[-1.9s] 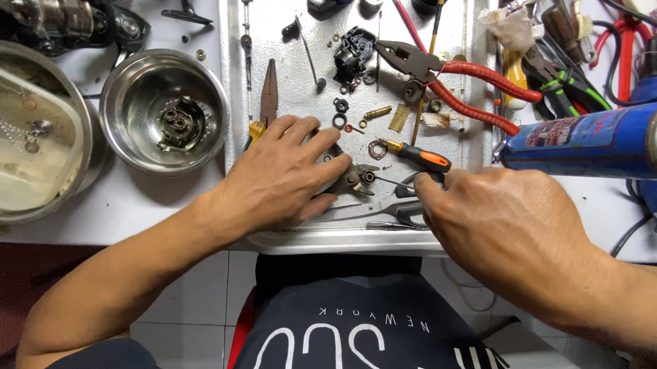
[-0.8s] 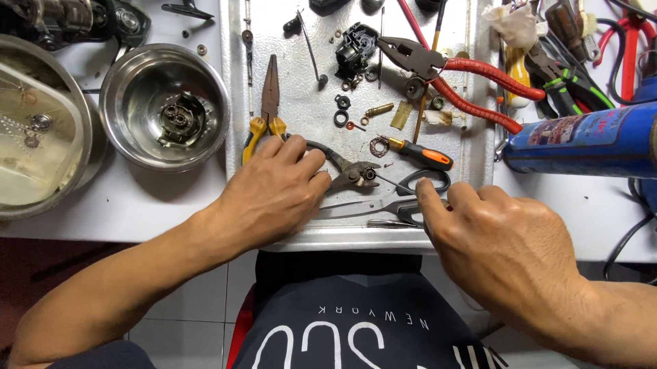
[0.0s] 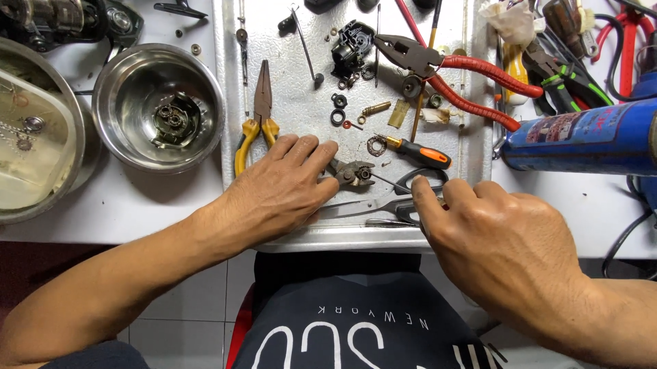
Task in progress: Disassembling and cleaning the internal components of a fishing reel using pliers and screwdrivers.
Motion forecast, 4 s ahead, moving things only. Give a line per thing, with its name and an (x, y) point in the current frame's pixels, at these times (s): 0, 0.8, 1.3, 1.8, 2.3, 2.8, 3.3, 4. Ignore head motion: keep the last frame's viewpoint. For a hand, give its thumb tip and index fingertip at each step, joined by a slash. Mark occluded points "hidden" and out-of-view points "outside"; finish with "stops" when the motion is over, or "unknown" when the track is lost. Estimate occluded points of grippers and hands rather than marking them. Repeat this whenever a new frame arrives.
dark slip-joint pliers: (342, 172) (346, 171) (346, 166) (357, 128) (345, 103) (339, 104) (341, 119) (342, 128)
thin screwdriver with translucent red handle: (408, 190) (415, 193) (459, 171) (454, 106) (440, 109) (416, 112) (415, 116) (398, 136)
small metal gear with bearing: (363, 173) (366, 172) (366, 169) (374, 97) (359, 77) (353, 80) (356, 93) (361, 105)
left hand: (320, 182)/(309, 189) (327, 158)/(346, 159) (337, 173)/(341, 148) (349, 153)/(375, 144) (336, 145)/(362, 126) (328, 147)/(357, 126) (332, 164)/(362, 133) (333, 173)/(358, 149)
right hand: (452, 211)/(431, 191) (435, 213)/(431, 191) (476, 189)/(473, 166) (463, 120)/(457, 101) (454, 120)/(447, 108) (436, 122)/(423, 102) (437, 119)/(425, 107) (453, 168)/(404, 133)

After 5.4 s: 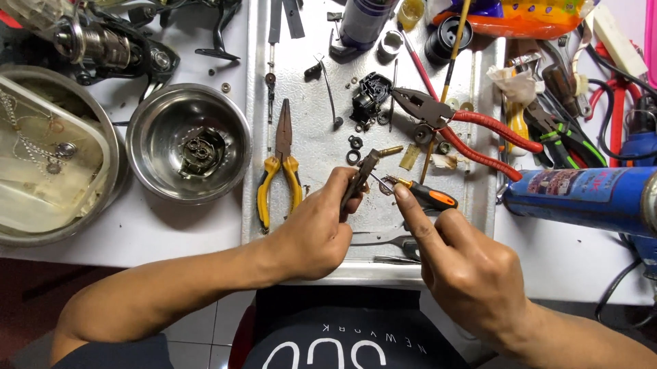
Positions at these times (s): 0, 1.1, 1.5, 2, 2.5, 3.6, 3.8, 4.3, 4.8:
dark slip-joint pliers: (355, 182) (369, 199) (372, 202) (362, 193) (377, 202) (97, 44) (82, 47) (127, 73) (288, 178)
thin screwdriver with translucent red handle: (395, 193) (411, 202) (420, 206) (412, 206) (427, 200) (270, 97) (264, 97) (342, 187) (424, 209)
small metal gear with bearing: (371, 164) (380, 183) (384, 187) (371, 175) (392, 181) (266, 110) (287, 136) (332, 193) (346, 217)
left hand: (341, 224)/(363, 187) (346, 231)/(365, 187) (345, 236)/(373, 190) (336, 229)/(363, 193) (352, 235)/(369, 217) (154, 117)/(151, 46) (139, 119)/(127, 45) (169, 144)/(175, 81) (263, 215)/(292, 184)
right hand: (435, 226)/(400, 191) (425, 213)/(417, 191) (424, 210)/(422, 197) (424, 218)/(417, 190) (436, 212)/(434, 189) (276, 116)/(289, 111) (296, 103)/(290, 120) (340, 196)/(344, 184) (412, 219)/(411, 193)

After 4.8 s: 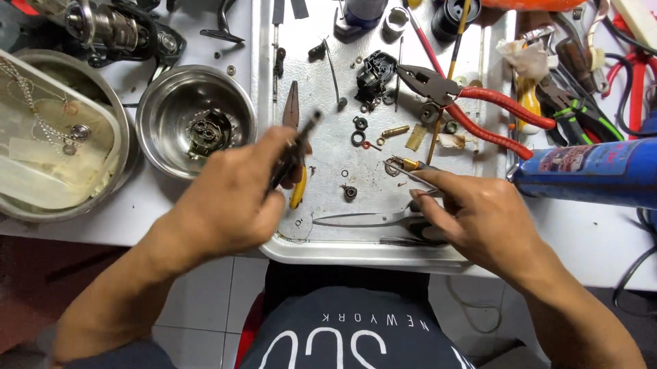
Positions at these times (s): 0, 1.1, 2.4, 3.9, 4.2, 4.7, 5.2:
dark slip-joint pliers: (292, 154) (336, 215) (360, 204) (363, 201) (363, 198) (354, 205) (359, 217)
thin screwdriver with translucent red handle: (431, 187) (435, 167) (433, 166) (431, 182) (433, 165) (416, 170) (397, 181)
small metal gear with bearing: (350, 193) (391, 187) (392, 188) (393, 189) (392, 181) (388, 189) (394, 207)
left hand: (268, 191)/(296, 160) (309, 246)/(335, 233) (336, 230)/(346, 232) (326, 232)/(379, 208) (330, 233)/(379, 215) (319, 237)/(355, 222) (325, 242)/(339, 235)
right hand: (418, 197)/(417, 172) (392, 198)/(393, 177) (402, 204)/(397, 163) (406, 197)/(406, 181) (402, 191)/(404, 182) (403, 187)/(400, 173) (399, 215)/(401, 204)

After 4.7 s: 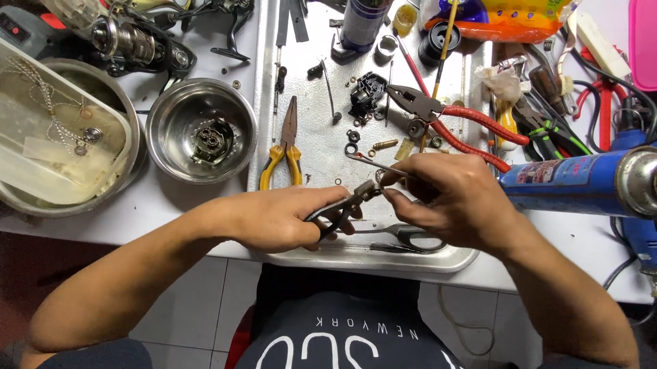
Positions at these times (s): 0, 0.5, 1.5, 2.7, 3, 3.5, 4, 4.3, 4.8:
dark slip-joint pliers: (346, 205) (350, 216) (342, 194) (353, 184) (354, 180) (354, 178) (363, 182) (375, 185) (310, 154)
thin screwdriver with translucent red handle: (402, 173) (385, 183) (424, 206) (405, 200) (398, 193) (393, 184) (398, 184) (396, 180) (437, 170)
small metal gear with bearing: (377, 189) (380, 205) (357, 173) (367, 167) (370, 162) (370, 161) (380, 166) (391, 173) (333, 143)
left hand: (312, 233)/(347, 221) (317, 238)/(331, 233) (320, 232)/(354, 223) (342, 222)/(354, 215) (344, 217)/(356, 207) (345, 213)/(356, 201) (347, 218)/(361, 198) (351, 217)/(367, 201) (304, 190)/(321, 185)
right hand: (391, 188)/(388, 176) (386, 213)/(389, 204) (451, 223)/(425, 188) (430, 240)/(404, 187) (424, 230)/(401, 184) (418, 206)/(400, 182) (424, 202)/(406, 180) (427, 208)/(410, 180) (446, 191)/(440, 173)

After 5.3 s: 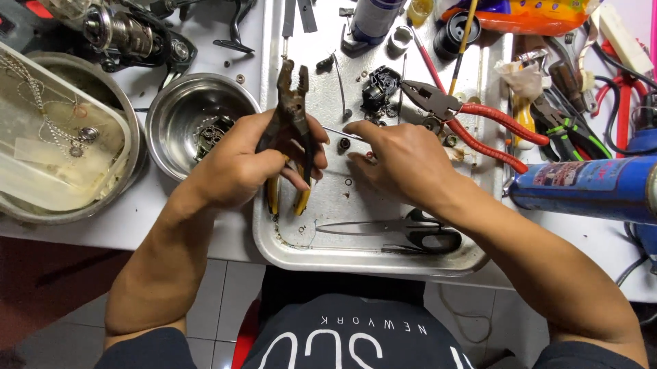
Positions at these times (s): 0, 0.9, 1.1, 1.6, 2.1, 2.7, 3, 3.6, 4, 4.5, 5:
dark slip-joint pliers: (291, 115) (368, 189) (371, 197) (369, 204) (370, 210) (359, 166) (360, 170) (358, 172) (358, 171) (365, 186) (381, 206)
thin screwdriver with translucent red handle: (364, 140) (445, 151) (435, 154) (431, 162) (416, 159) (440, 172) (432, 169) (415, 177) (406, 177) (413, 186) (431, 200)
small metal gear with bearing: (344, 145) (419, 161) (415, 174) (403, 189) (404, 195) (375, 140) (378, 145) (378, 151) (376, 152) (385, 166) (401, 195)
left hand: (283, 163)/(322, 143) (348, 220)/(377, 222) (351, 228)/(384, 231) (344, 229)/(363, 236) (353, 233)/(363, 242) (341, 211)/(368, 202) (341, 213)/(368, 205) (352, 214)/(362, 202) (352, 210)/(361, 199) (358, 221)/(370, 206) (358, 232)/(379, 204)
right hand: (354, 157)/(347, 129) (414, 180)/(419, 155) (410, 185)/(416, 162) (401, 198)/(400, 181) (407, 208)/(387, 150) (454, 190)/(443, 158) (466, 191)/(439, 167) (455, 213)/(421, 177) (434, 213)/(412, 179) (451, 211)/(418, 184) (455, 211)/(429, 199)

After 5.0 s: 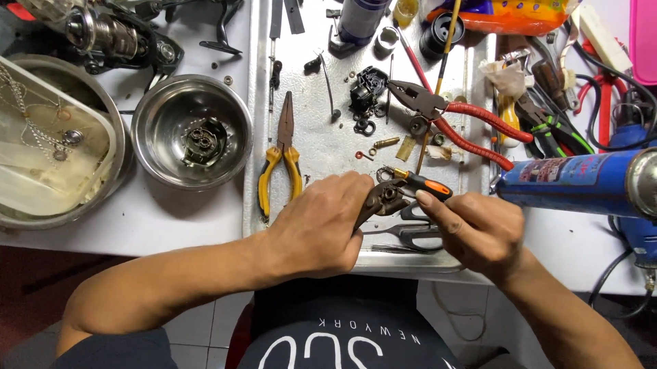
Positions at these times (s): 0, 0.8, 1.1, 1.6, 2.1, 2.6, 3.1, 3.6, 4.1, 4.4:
dark slip-joint pliers: (370, 205) (381, 213) (388, 216) (394, 218) (391, 222) (386, 216) (375, 207) (332, 140) (318, 117) (321, 121)
thin screwdriver with translucent red handle: (419, 198) (427, 205) (434, 207) (434, 204) (434, 208) (431, 203) (427, 199) (402, 194) (373, 204) (388, 217)
small metal gear with bearing: (389, 193) (409, 212) (418, 218) (423, 221) (417, 235) (412, 223) (401, 207) (368, 151) (329, 85) (332, 91)
left hand: (348, 231)/(368, 202) (368, 204)/(367, 193) (359, 196)/(372, 186) (362, 193)/(376, 188) (359, 186)/(375, 188) (364, 188)/(372, 183) (343, 209)/(359, 183) (332, 181)/(339, 165) (316, 180)/(336, 148) (314, 183)/(342, 155)
right hand: (442, 208)/(416, 197) (433, 205)/(421, 195) (436, 195)/(417, 189) (440, 188)/(416, 187) (444, 198)/(421, 184) (437, 197)/(418, 182) (437, 193)/(416, 177) (395, 203)/(394, 180) (369, 204)/(368, 192) (432, 157)/(415, 165)

